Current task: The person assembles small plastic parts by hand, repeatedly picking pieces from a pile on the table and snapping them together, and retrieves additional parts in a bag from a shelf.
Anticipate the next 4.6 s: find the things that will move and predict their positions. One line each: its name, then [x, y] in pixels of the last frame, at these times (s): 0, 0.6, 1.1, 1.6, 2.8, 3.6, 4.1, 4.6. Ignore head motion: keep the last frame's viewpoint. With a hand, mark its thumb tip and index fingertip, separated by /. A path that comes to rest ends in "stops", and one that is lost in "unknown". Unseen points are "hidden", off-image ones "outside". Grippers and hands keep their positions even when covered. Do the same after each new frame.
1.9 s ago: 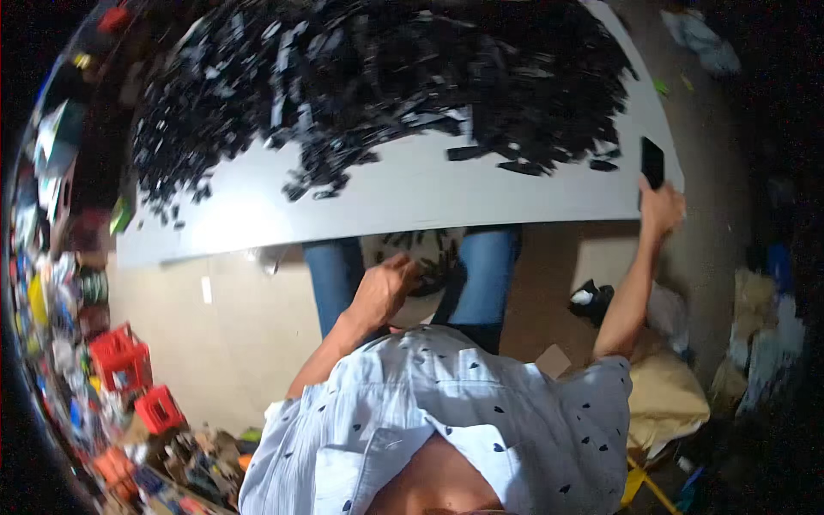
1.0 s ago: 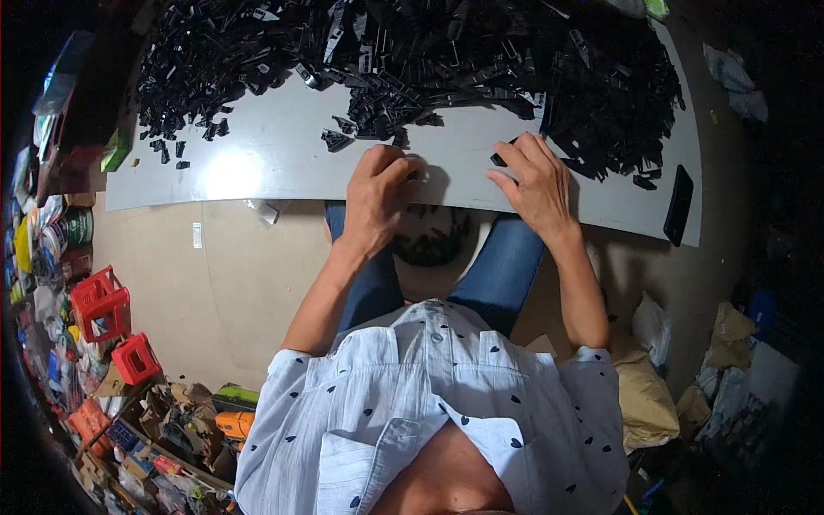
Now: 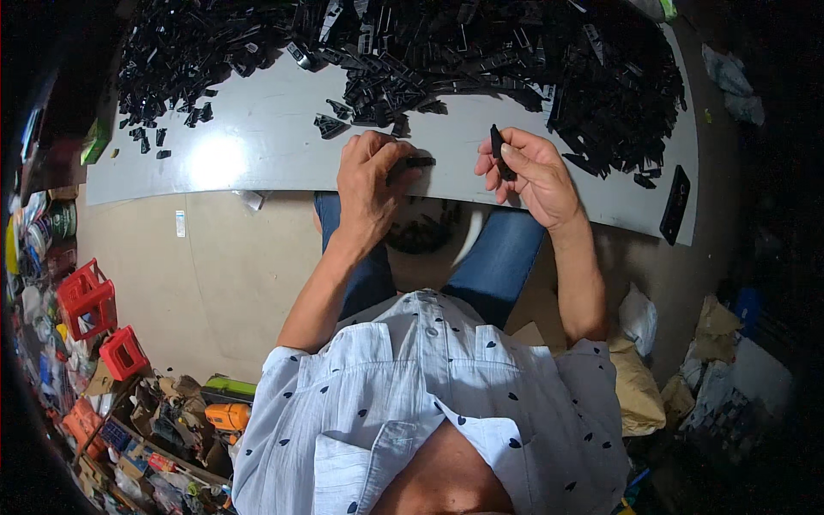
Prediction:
long black plastic clip arm: [501, 153] [449, 163] [445, 165] hidden hidden hidden hidden hidden
long black plastic clip arm: hidden hidden hidden hidden hidden [527, 133] [459, 170] [450, 168]
left hand: [408, 173]/[408, 149] [413, 173]/[414, 152] [416, 173]/[416, 156] [414, 176]/[417, 168] [402, 157]/[389, 141] [425, 173]/[425, 154] stops
right hand: [501, 148]/[486, 150] [448, 168]/[465, 157] [453, 168]/[461, 158] [460, 184]/[471, 186] [465, 223]/[473, 215] [526, 137]/[528, 120] [465, 176]/[480, 171] [475, 170]/[473, 163]

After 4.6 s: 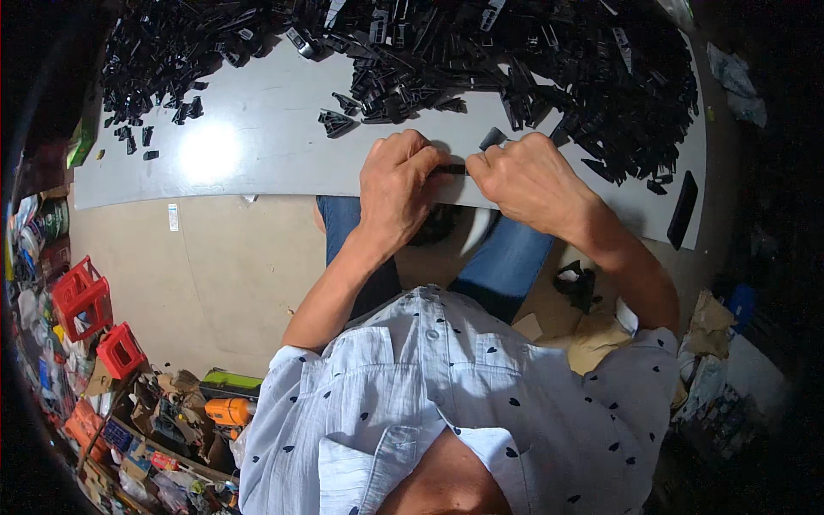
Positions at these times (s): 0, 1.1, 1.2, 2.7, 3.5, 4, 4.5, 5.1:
long black plastic clip arm: [466, 170] [496, 171] [497, 176] hidden hidden hidden hidden hidden
short black plastic clip piece: hidden hidden hidden [441, 166] [447, 169] [448, 175] [444, 164] [465, 246]
long black plastic clip arm: hidden hidden hidden [524, 175] [466, 173] [460, 170] [455, 167] [474, 253]
left hand: [439, 177]/[440, 163] [446, 185]/[434, 172] [449, 191]/[437, 176] [431, 173]/[435, 155] [434, 178]/[440, 159] [436, 186]/[442, 177] [434, 172]/[436, 164] [460, 259]/[458, 247]
right hand: [493, 173]/[490, 166] [504, 182]/[521, 170] [508, 185]/[527, 174] [516, 181]/[528, 166] [488, 176]/[490, 173] [483, 206]/[487, 189] [473, 176]/[486, 171] [482, 255]/[494, 254]

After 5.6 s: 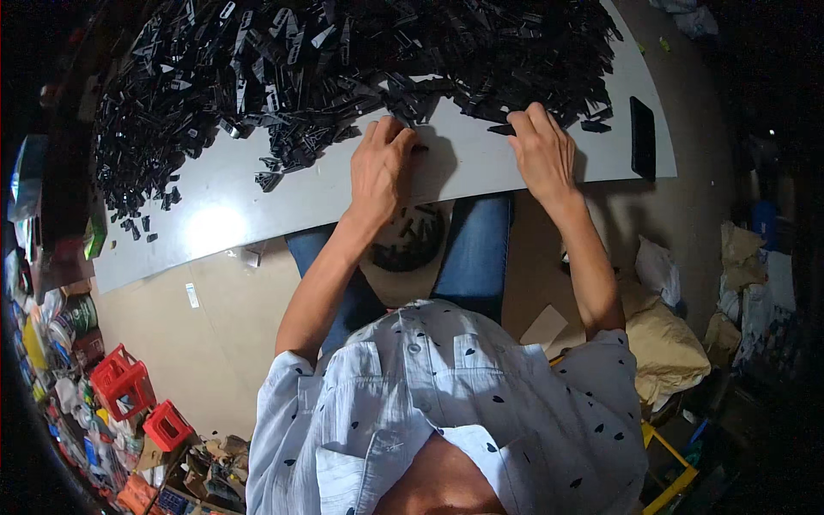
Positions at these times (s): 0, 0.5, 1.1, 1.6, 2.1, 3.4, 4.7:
short black plastic clip piece: [418, 148] [396, 163] [393, 166] [392, 172] [393, 174] hidden hidden
long black plastic clip arm: [505, 130] [434, 157] [408, 162] [404, 165] [401, 169] hidden hidden
long black plastic clip arm: hidden hidden hidden hidden hidden [396, 130] [389, 175]
left hand: [406, 153]/[415, 133] [389, 175]/[392, 162] [383, 178]/[389, 154] [388, 179]/[385, 172] [383, 181]/[378, 175] [369, 156]/[373, 137] [367, 189]/[359, 175]
right hand: [517, 134]/[518, 128] [442, 162]/[442, 152] [422, 165]/[429, 154] [428, 182]/[428, 171] [424, 170]/[419, 157] [407, 121]/[407, 116] [411, 174]/[411, 167]

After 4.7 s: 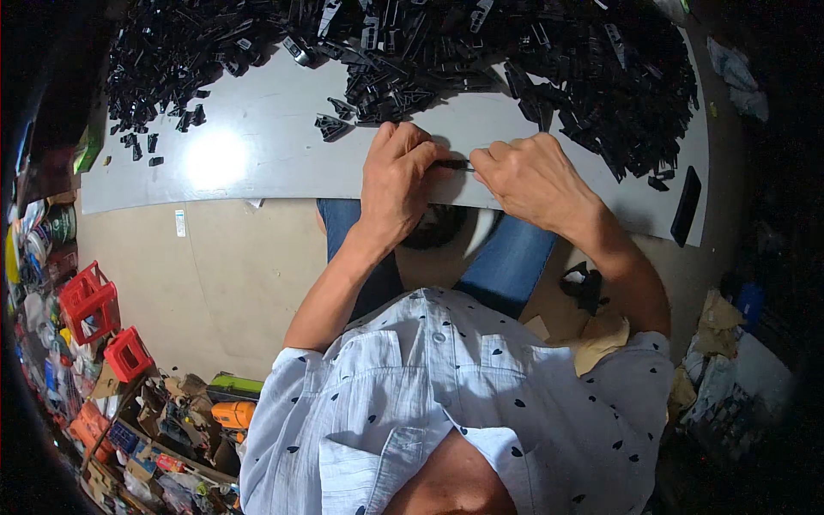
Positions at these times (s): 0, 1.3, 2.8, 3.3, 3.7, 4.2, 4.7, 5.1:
short black plastic clip piece: [448, 164] [461, 230] hidden hidden hidden hidden hidden hidden
long black plastic clip arm: [469, 165] [480, 234] hidden hidden hidden hidden hidden hidden
left hand: [441, 171]/[440, 156] [476, 252]/[456, 238] [446, 167]/[449, 149] [449, 168]/[451, 154] [442, 173]/[444, 162] [447, 193]/[434, 178] [454, 225]/[459, 208] [443, 125]/[441, 117]
right hand: [492, 172]/[495, 165] [492, 235]/[504, 236] [490, 170]/[502, 162] [493, 167]/[496, 161] [484, 189]/[492, 190] [500, 182]/[515, 168] [471, 259]/[493, 248] [516, 97]/[530, 90]

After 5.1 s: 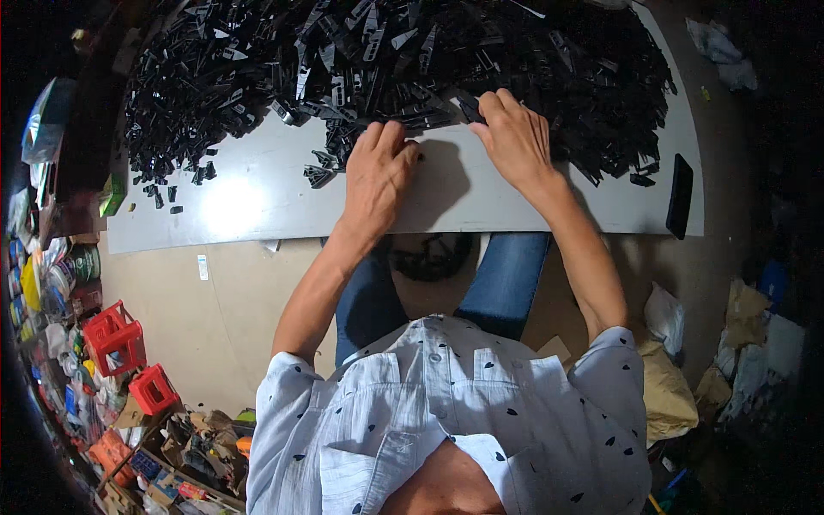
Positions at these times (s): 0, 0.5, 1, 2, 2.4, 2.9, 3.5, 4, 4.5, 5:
short black plastic clip piece: [418, 156] [441, 185] [430, 191] [430, 196] [430, 195] [439, 258] hidden hidden hidden hidden
long black plastic clip arm: [471, 113] [473, 139] [471, 170] [454, 191] [447, 198] [451, 259] hidden hidden hidden hidden
short black plastic clip piece: hidden hidden [401, 162] [401, 162] [401, 162] [401, 162] [422, 179] [420, 190] stops
long black plastic clip arm: hidden hidden hidden hidden hidden hidden hidden [467, 158] [444, 190] [438, 191]
left hand: [411, 161]/[409, 155] [429, 202]/[435, 181] [420, 199]/[426, 180] [423, 202]/[425, 194] [425, 204]/[424, 195] [453, 272]/[429, 264] [409, 186]/[411, 174] [417, 198]/[414, 184] stops
right hand: [478, 124]/[490, 114] [477, 141]/[488, 133] [459, 182]/[475, 161] [462, 208]/[467, 200] [469, 203]/[475, 197] [463, 263]/[473, 262] [452, 105]/[436, 103] [469, 168]/[464, 173] [446, 198]/[462, 183] [458, 200]/[464, 195]

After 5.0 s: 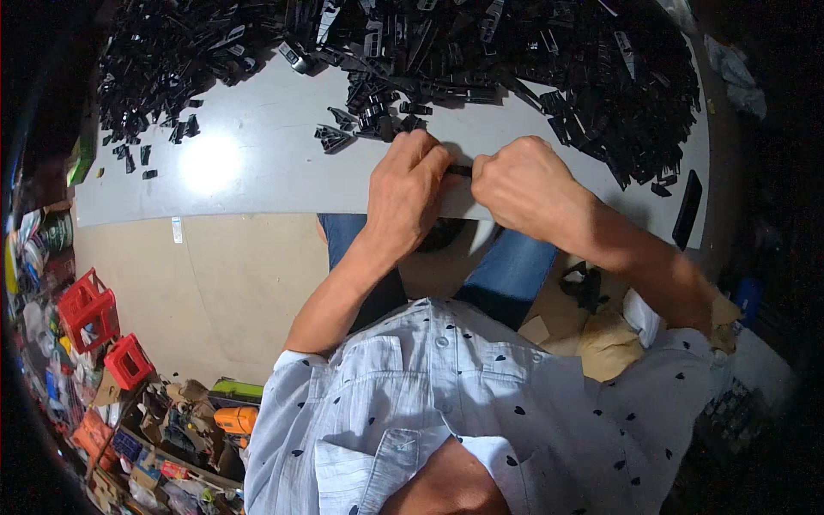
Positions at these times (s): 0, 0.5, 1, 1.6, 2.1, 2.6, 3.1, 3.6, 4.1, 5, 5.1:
short black plastic clip piece: [456, 170] [461, 172] [462, 189] [463, 215] [461, 204] [494, 212] [492, 188] [482, 216] [478, 229] [490, 221] [488, 221]
long black plastic clip arm: [471, 171] hidden hidden [495, 215] [482, 218] [491, 228] [493, 222] [494, 234] [487, 243] [495, 252] [494, 248]
left hand: [447, 174]/[448, 167] [449, 188]/[447, 179] [442, 178]/[442, 172] [465, 228]/[460, 198] [473, 219]/[471, 219] [491, 232]/[481, 245] [485, 211]/[479, 222] [486, 207]/[532, 237] [491, 240]/[513, 236] [486, 240]/[504, 249] [489, 239]/[503, 244]
right hand: [492, 184]/[499, 180] [484, 197]/[491, 190] [483, 177]/[488, 178] [504, 225]/[529, 218] [488, 237]/[507, 235] [500, 232]/[509, 236] [487, 239]/[501, 237] [477, 244]/[496, 243] [482, 256]/[491, 262] [506, 225]/[509, 218] [498, 224]/[499, 215]

